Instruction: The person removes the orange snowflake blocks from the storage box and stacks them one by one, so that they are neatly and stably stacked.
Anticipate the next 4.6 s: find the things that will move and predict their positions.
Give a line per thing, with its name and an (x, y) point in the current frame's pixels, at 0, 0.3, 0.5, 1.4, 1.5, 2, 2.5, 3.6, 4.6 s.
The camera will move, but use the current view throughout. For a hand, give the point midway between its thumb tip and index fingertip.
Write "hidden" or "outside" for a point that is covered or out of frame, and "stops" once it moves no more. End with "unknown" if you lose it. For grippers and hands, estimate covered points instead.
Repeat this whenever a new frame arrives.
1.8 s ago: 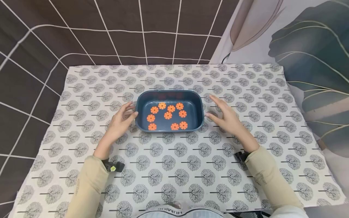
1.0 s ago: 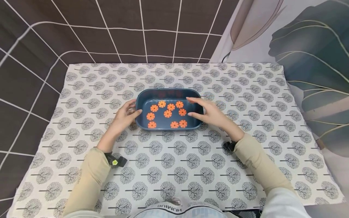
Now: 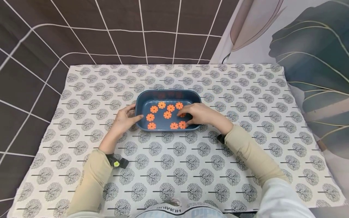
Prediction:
orange snowflake block: (183, 125) (183, 125) (182, 124) (181, 123) (182, 124) (181, 124) (179, 122) (198, 109) (213, 111)
right hand: (183, 121) (183, 124) (183, 125) (183, 126) (183, 126) (182, 126) (181, 124) (199, 110) (215, 113)

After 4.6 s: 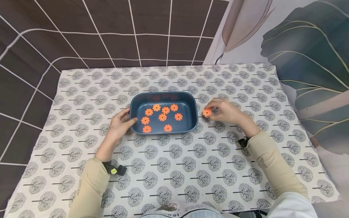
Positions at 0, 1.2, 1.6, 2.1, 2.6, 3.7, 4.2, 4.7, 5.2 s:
right hand: (210, 114) (207, 117) (207, 117) (207, 117) (208, 112) (180, 109) (177, 116) (177, 117) (178, 119)

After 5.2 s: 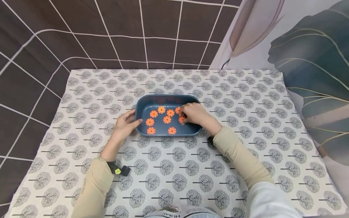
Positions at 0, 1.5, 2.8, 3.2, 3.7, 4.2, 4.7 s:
orange snowflake block: (182, 120) (181, 119) (205, 111) (211, 113) (212, 118) stops
right hand: (182, 121) (182, 120) (206, 113) (213, 115) (214, 119) stops

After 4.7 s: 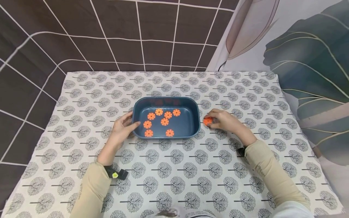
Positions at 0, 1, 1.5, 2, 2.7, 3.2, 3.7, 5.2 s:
right hand: (209, 123) (208, 123) (208, 122) (208, 114) (187, 115) (172, 128) (169, 134) (169, 134)

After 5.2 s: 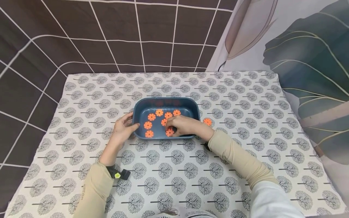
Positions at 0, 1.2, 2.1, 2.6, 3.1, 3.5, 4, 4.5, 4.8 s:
orange snowflake block: (170, 132) (177, 123) (202, 115) (209, 117) (209, 119) (207, 121) stops
right hand: (170, 135) (177, 125) (202, 117) (210, 119) (210, 122) stops

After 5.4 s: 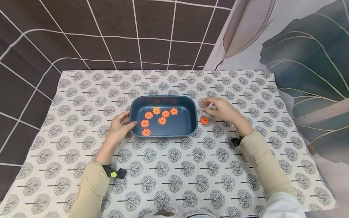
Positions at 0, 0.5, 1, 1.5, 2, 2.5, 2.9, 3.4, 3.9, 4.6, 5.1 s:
orange snowflake block: (174, 111) (174, 111) (174, 111) (174, 111) (174, 111) (173, 112) (172, 114) (172, 114) (173, 113) (172, 112) (183, 110)
right hand: (204, 106) (195, 100) (181, 102) (174, 108) (173, 111) (172, 112) (173, 114) (172, 113) (172, 115) (171, 112) (184, 111)

